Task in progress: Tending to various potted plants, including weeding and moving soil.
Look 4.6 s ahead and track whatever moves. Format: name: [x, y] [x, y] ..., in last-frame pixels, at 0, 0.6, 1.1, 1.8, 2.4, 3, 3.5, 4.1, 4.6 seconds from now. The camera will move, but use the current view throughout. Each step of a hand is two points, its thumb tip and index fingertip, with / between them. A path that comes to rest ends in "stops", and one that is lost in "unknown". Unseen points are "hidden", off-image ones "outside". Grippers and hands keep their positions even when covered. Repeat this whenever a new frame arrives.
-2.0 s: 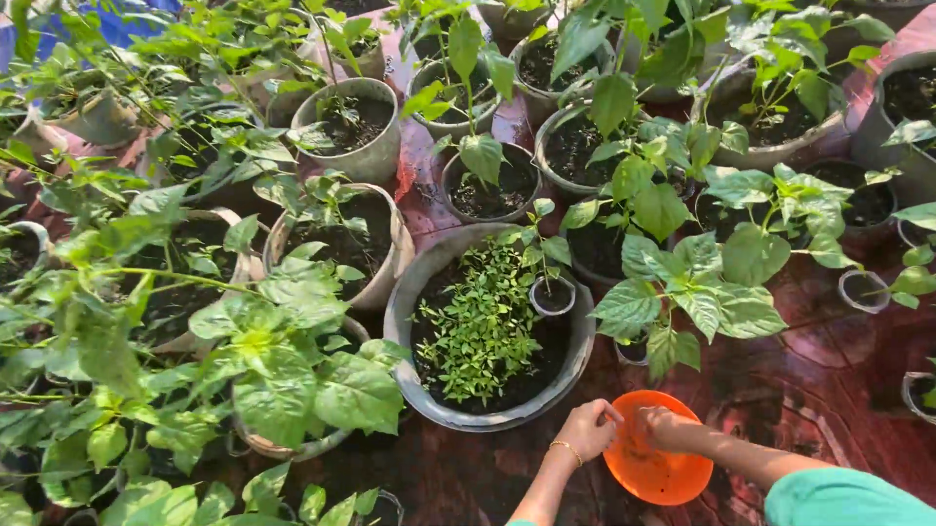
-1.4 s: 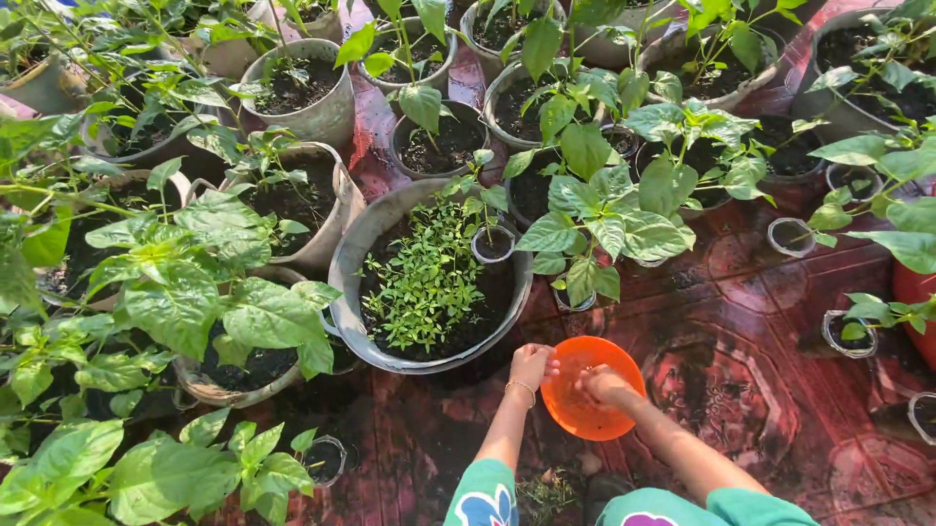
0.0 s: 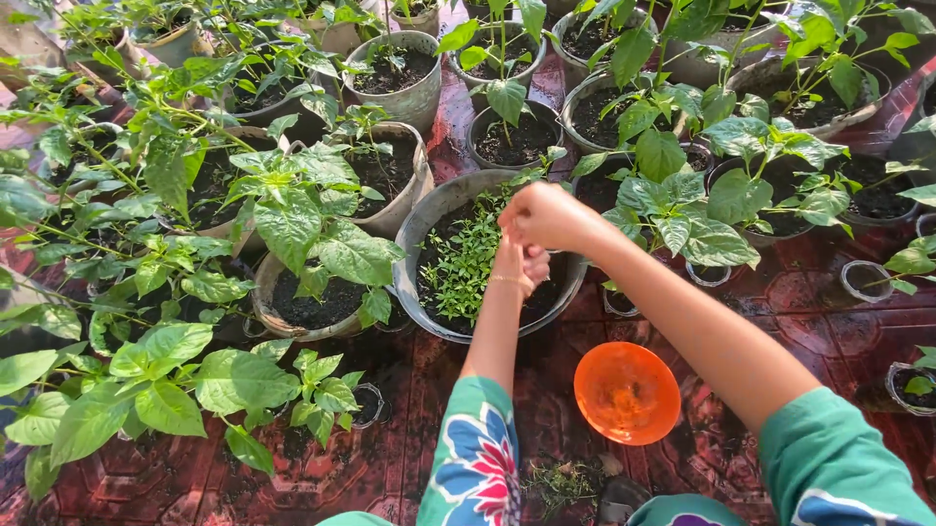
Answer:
left hand: [516, 221]/[531, 245] [464, 213]/[466, 212] [502, 239]/[515, 245] [495, 218]/[486, 206] [536, 218]/[547, 226] [512, 201]/[505, 192] [540, 228]/[546, 237] [534, 179]/[527, 159] [357, 201]/[356, 179]
right hand: [516, 229]/[505, 230] [615, 376]/[625, 382] [536, 252]/[519, 262] [635, 382]/[631, 388] [546, 220]/[529, 233] [646, 357]/[647, 356] [584, 257]/[565, 272] [562, 190]/[559, 180] [482, 160]/[499, 168]

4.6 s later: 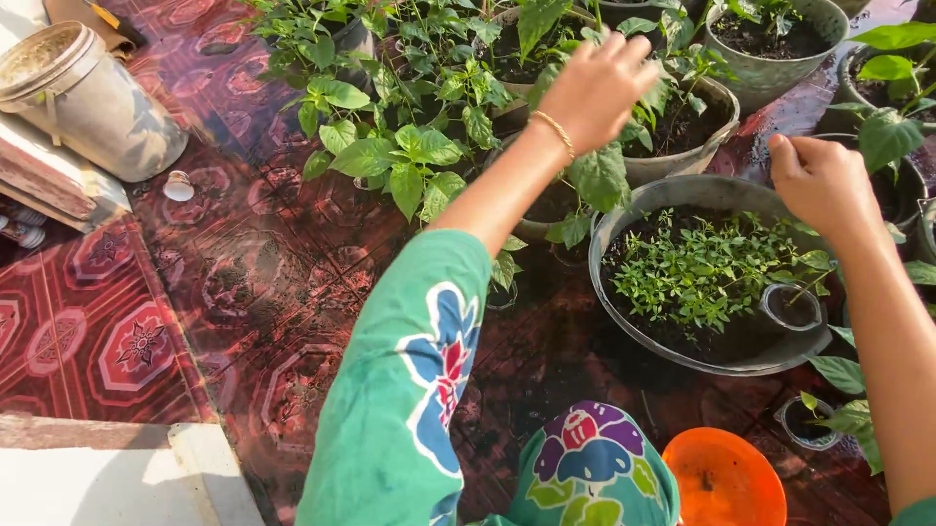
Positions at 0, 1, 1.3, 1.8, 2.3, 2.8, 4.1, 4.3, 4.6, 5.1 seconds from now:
left hand: [622, 98]/[642, 75] [490, 60]/[503, 57] [522, 69]/[541, 59] [524, 70]/[541, 54] [484, 59]/[497, 44] [458, 34]/[464, 28] [574, 90]/[571, 89] [563, 79]/[561, 80] [566, 37]/[565, 38] [563, 44]/[559, 47]
right hand: [773, 148]/[779, 170] [548, 2]/[552, 6] [646, 8]/[649, 2] [654, 45]/[669, 31] [607, 38]/[621, 24] [570, 61]/[579, 49] [606, 81]/[592, 89] [602, 78]/[587, 84] [592, 81]/[586, 77] [558, 96]/[583, 72]

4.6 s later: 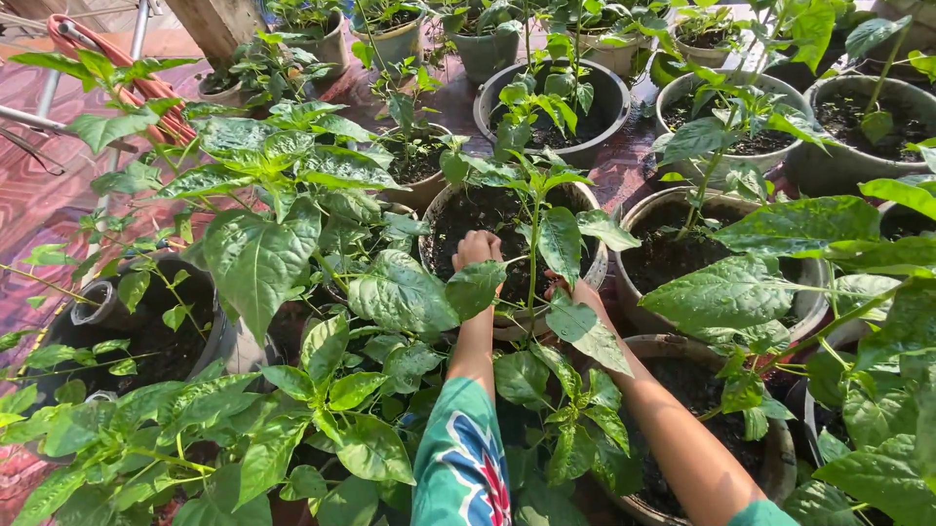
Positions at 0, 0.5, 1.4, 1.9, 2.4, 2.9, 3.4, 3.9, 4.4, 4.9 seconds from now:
left hand: [496, 242]/[494, 242] [469, 227]/[465, 231] [502, 189]/[501, 194] [505, 186]/[502, 186] [500, 218]/[493, 221] [446, 260]/[438, 263] [476, 278]/[472, 278] [485, 284]/[480, 279] [407, 251]/[390, 240] [409, 257]/[407, 248]
right hand: [562, 283]/[547, 277] [539, 320]/[553, 283] [566, 326]/[560, 298] [570, 307]/[542, 295] [544, 321]/[541, 299] [584, 345]/[580, 327] [546, 333]/[535, 320] [536, 330]/[529, 318] stops

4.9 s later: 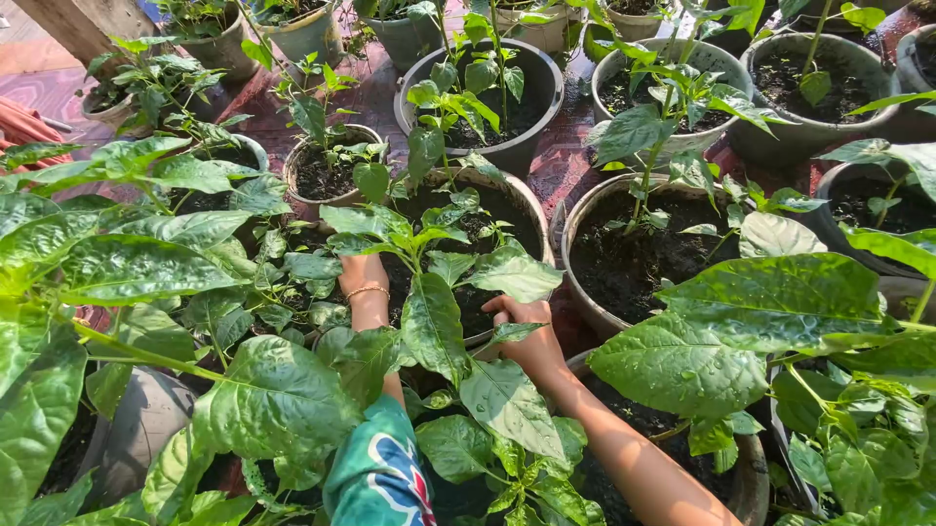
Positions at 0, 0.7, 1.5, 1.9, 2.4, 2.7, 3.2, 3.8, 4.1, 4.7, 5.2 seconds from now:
small bunch of pulled weeds: hidden hidden hidden hidden hidden hidden [551, 420] [607, 474] [634, 518] outside hidden
left hand: [368, 255]/[365, 245] [382, 256]/[377, 255] outside [555, 477]/[544, 478] [531, 471]/[537, 465] [529, 469]/[533, 467] [544, 443]/[542, 435] [584, 458]/[595, 441] [609, 511]/[633, 494] [570, 521]/[584, 483] outside
right hand: [498, 322]/[488, 310] [531, 323]/[515, 311] [607, 377]/[601, 375] [596, 355]/[600, 351] [591, 375]/[592, 369] [586, 380]/[591, 378] [561, 403]/[565, 398] [628, 522]/[630, 501] outside/[654, 525] outside outside

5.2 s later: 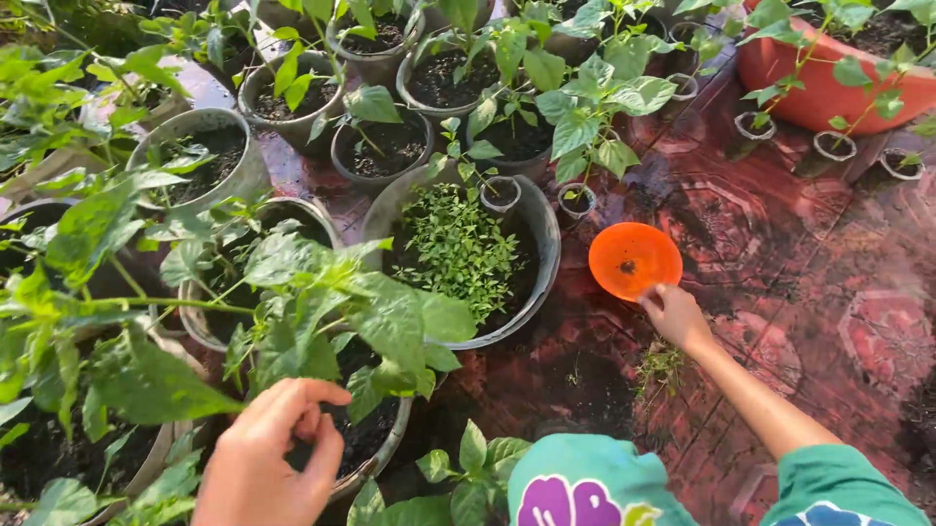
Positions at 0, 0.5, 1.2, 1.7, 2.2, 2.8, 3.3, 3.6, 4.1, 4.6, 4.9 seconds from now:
left hand: [332, 419]/[331, 393] [568, 281]/[569, 278] [598, 290]/[601, 286] [605, 293]/[602, 288] [590, 289]/[591, 281] [571, 278]/[561, 260] [546, 289]/[538, 252] [543, 284]/[536, 250] stops
right hand: [642, 300]/[648, 298] [617, 265]/[611, 267] [631, 267]/[619, 270] [637, 257]/[633, 255] [615, 250]/[600, 265] [541, 190]/[534, 187] [504, 150]/[495, 145] [507, 140]/[508, 141] [508, 143]/[511, 148] [510, 152]/[511, 156] [492, 144]/[500, 146]

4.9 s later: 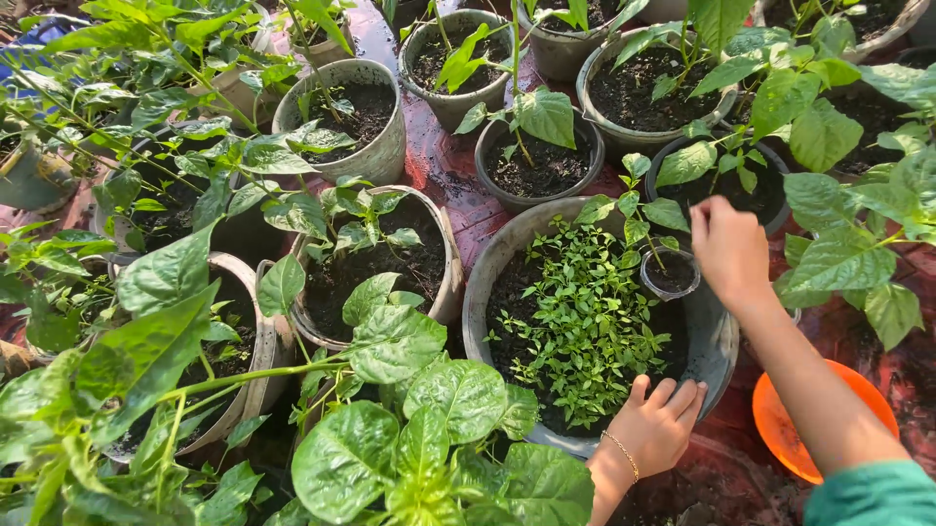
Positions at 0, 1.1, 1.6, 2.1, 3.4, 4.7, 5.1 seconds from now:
left hand: [682, 430]/[698, 384] [724, 513]/[729, 509] outside outside outside [223, 406]/[202, 400] [217, 411]/[188, 406]

